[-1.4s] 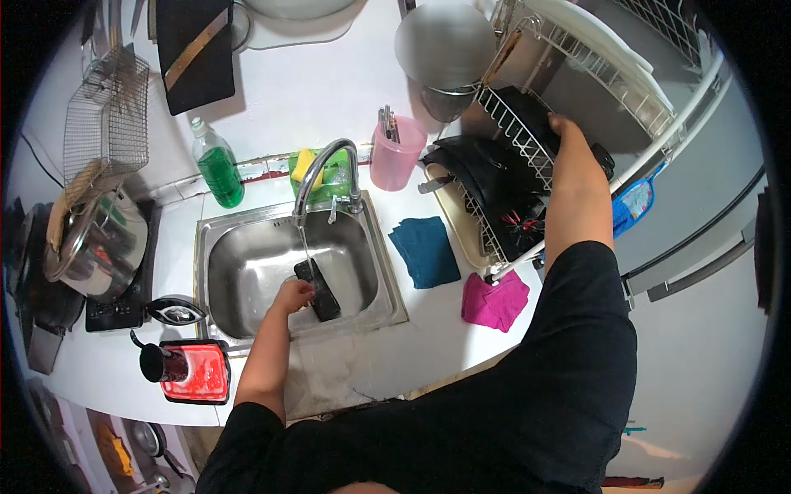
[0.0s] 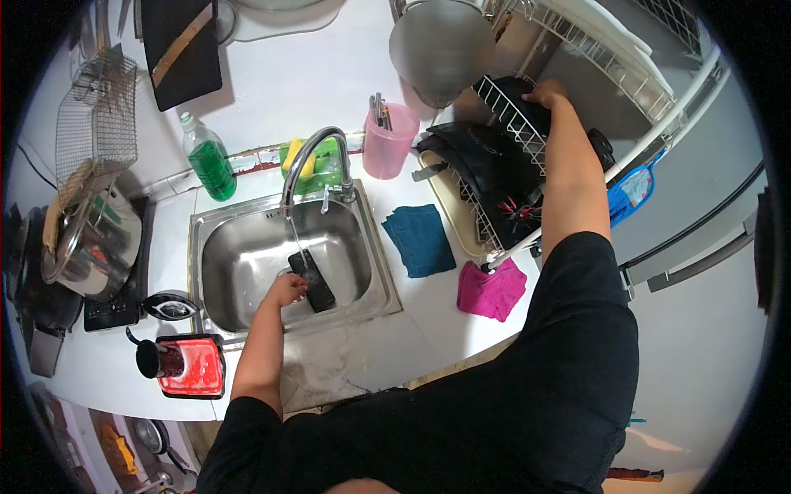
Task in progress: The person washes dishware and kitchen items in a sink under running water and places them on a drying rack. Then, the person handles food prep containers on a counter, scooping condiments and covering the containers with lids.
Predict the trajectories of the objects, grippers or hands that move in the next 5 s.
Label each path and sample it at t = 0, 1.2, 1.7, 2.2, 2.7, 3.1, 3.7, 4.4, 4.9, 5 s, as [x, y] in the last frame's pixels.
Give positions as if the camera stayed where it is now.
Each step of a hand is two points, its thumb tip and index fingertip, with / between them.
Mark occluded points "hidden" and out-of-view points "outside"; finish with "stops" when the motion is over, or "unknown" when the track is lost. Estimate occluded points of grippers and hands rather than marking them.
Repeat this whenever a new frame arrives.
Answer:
small black rectangular tray: [313, 280] [313, 280] [313, 280] [313, 280] [313, 280] [313, 280] [311, 278] [300, 255] [285, 244] [279, 239]
left hand: [305, 288]/[305, 288] [305, 291]/[305, 290] [306, 291]/[306, 289] [306, 291]/[306, 289] [306, 290]/[306, 290] [291, 275]/[289, 276] [321, 305]/[330, 291] [273, 235]/[287, 229] [261, 225]/[264, 223] [252, 222]/[260, 219]
right hand: [519, 94]/[537, 89] [507, 107]/[516, 102] [541, 117]/[550, 115] [525, 97]/[530, 96] [528, 101]/[536, 105] [452, 95]/[470, 107] [264, 220]/[271, 230] [280, 215]/[276, 219] [288, 231]/[279, 232] [287, 233]/[284, 233]

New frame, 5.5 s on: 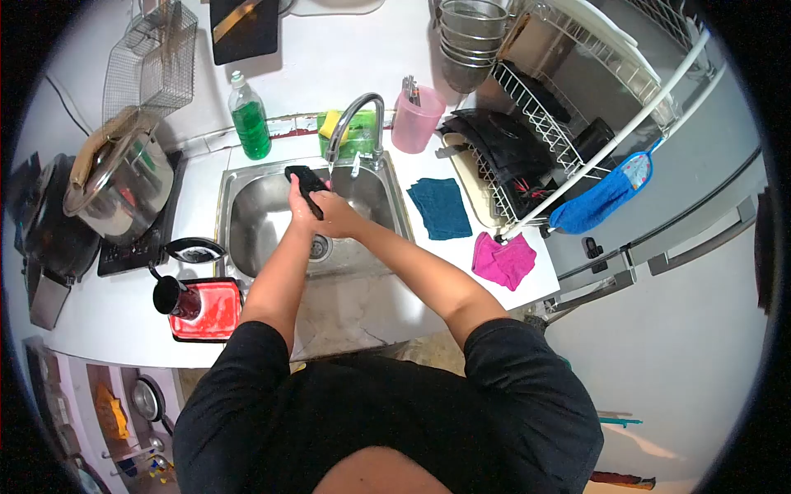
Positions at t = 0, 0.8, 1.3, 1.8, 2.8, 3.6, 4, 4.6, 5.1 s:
small black rectangular tray: [309, 189] [341, 198] [336, 215] [327, 205] [549, 74] hidden hidden hidden hidden
black cup: [176, 299] [176, 299] [176, 299] [176, 299] [176, 299] [180, 297] [308, 224] [305, 213] [303, 213]
black plastic serving spoon: [154, 272] [154, 272] [154, 272] [154, 272] [154, 272] [149, 276] [273, 201] hidden hidden
left hand: [288, 173]/[315, 178] [317, 189]/[343, 186] [317, 192]/[340, 193] [310, 196]/[333, 195] [377, 227]/[372, 217] [189, 291]/[163, 270] [305, 212]/[297, 201] [286, 213]/[308, 208] [292, 207]/[313, 205]
right hand: [309, 221]/[311, 201] [325, 204]/[334, 199] [312, 185]/[324, 186] [310, 205]/[321, 194] [548, 84]/[565, 87] [344, 178]/[345, 183] [297, 184]/[292, 188] [310, 183]/[304, 188] [296, 195]/[298, 183]

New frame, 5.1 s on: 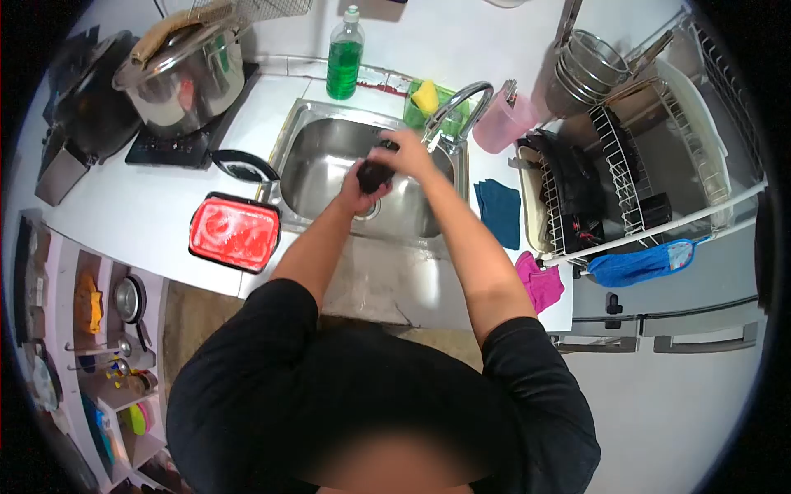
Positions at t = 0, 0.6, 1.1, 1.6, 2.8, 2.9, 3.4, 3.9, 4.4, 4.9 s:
black cup: [377, 169] [378, 157] [424, 167] [399, 194] [395, 206] stops
black plastic serving spoon: hidden hidden [368, 181] [347, 186] [390, 164] [387, 164] [392, 158] [383, 153] [387, 151] [392, 151]
left hand: [363, 158]/[385, 164] [360, 157]/[383, 158] [375, 172]/[376, 164] [369, 194]/[340, 181] [392, 141]/[404, 149] [386, 143]/[400, 149] [399, 143]/[406, 151] [394, 136]/[400, 147] [391, 150]/[388, 152] [381, 128]/[391, 137]
right hand: [378, 149]/[383, 137] [372, 144]/[386, 129] [417, 172]/[433, 159] [394, 198]/[411, 176] [398, 129]/[391, 136] [402, 132]/[395, 138] [390, 167]/[389, 141] [385, 156]/[389, 148] [406, 164]/[413, 160] [403, 162]/[410, 164]

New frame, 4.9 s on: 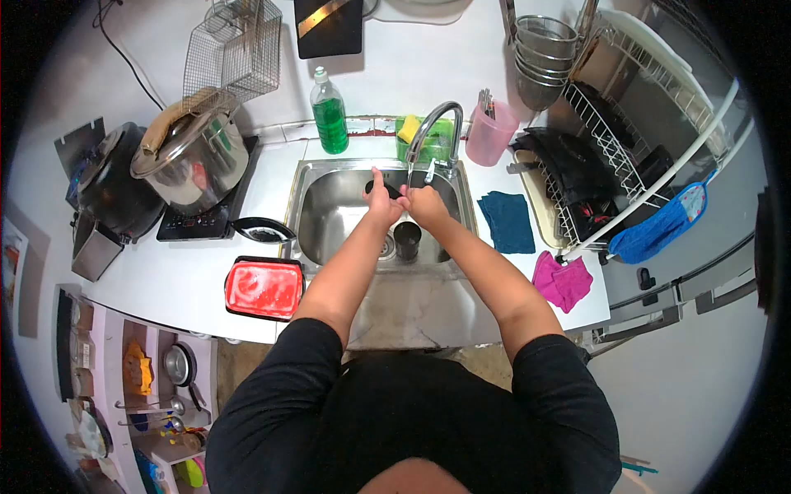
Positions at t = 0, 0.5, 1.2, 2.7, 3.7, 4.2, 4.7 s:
black cup: [407, 240] [407, 240] [407, 240] [383, 214] [395, 185] [384, 189] [377, 189]
black plastic serving spoon: [388, 190] [400, 196] [417, 195] hidden hidden hidden hidden
left hand: [374, 171]/[386, 177] [398, 187]/[397, 186] [395, 175]/[415, 183] [366, 205]/[390, 203] [399, 199]/[394, 167] [383, 206]/[382, 172] [390, 203]/[374, 175]
right hand: [399, 198]/[406, 198] [392, 156]/[389, 162] [426, 205]/[430, 200] [383, 174]/[377, 182] [385, 183]/[376, 181] [370, 201]/[369, 201] [385, 179]/[379, 178]

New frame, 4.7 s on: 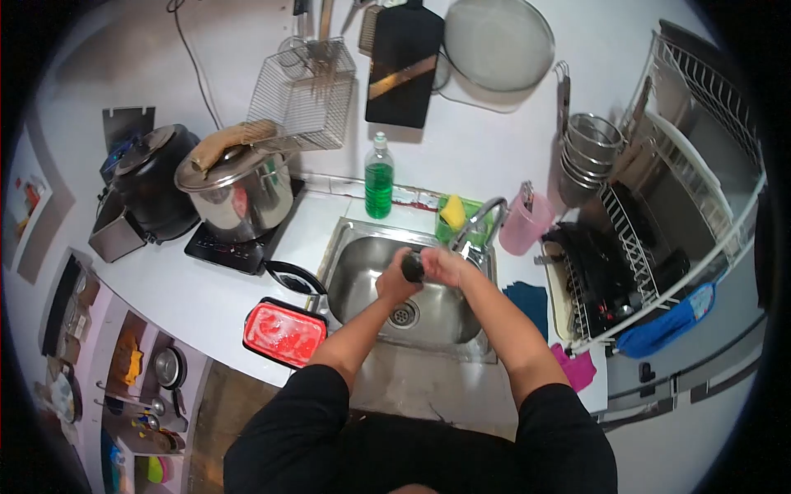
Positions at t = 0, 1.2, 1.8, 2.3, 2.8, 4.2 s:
black cup: [414, 266] [575, 236] hidden hidden hidden hidden
red container lid: [284, 333] [284, 333] [284, 333] [293, 335] [290, 339] [385, 308]
left hand: [424, 281]/[414, 252] [423, 307]/[420, 306] [406, 299]/[405, 294] [292, 364]/[310, 318] [311, 361]/[324, 343] [375, 302]/[372, 300]
right hand: [423, 258]/[418, 256] [573, 261]/[568, 232] [647, 208]/[650, 206] [436, 294]/[440, 298] [431, 268]/[427, 268] [415, 265]/[411, 264]

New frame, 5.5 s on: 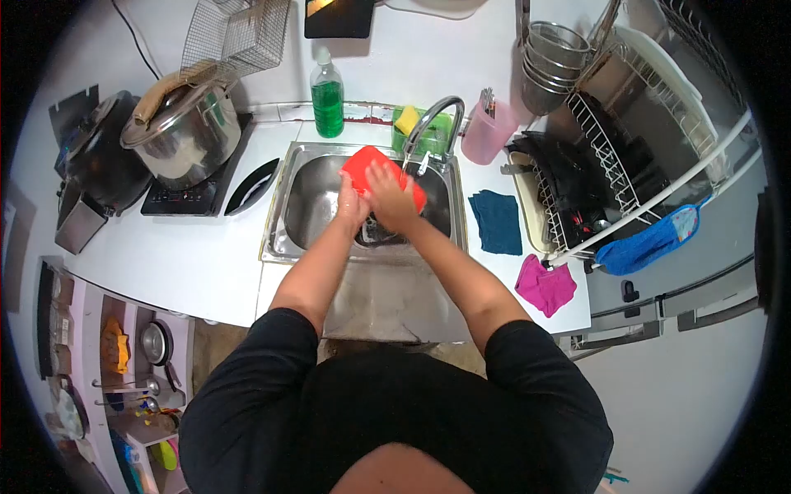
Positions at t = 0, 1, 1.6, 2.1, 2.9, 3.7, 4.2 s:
red container lid: [383, 179] [405, 204] [397, 204] [372, 198] [391, 215] [361, 198] [394, 215]
left hand: [334, 169]/[358, 159] [385, 171]/[392, 164] [378, 175]/[384, 168] [346, 207]/[341, 192] [380, 208]/[393, 193] [340, 192]/[361, 200] [393, 200]/[394, 194]
right hand: [373, 199]/[375, 173] [387, 155]/[382, 155] [376, 160]/[374, 166] [376, 195]/[379, 186] [379, 178]/[369, 176] [385, 202]/[389, 191] [392, 195]/[387, 186]

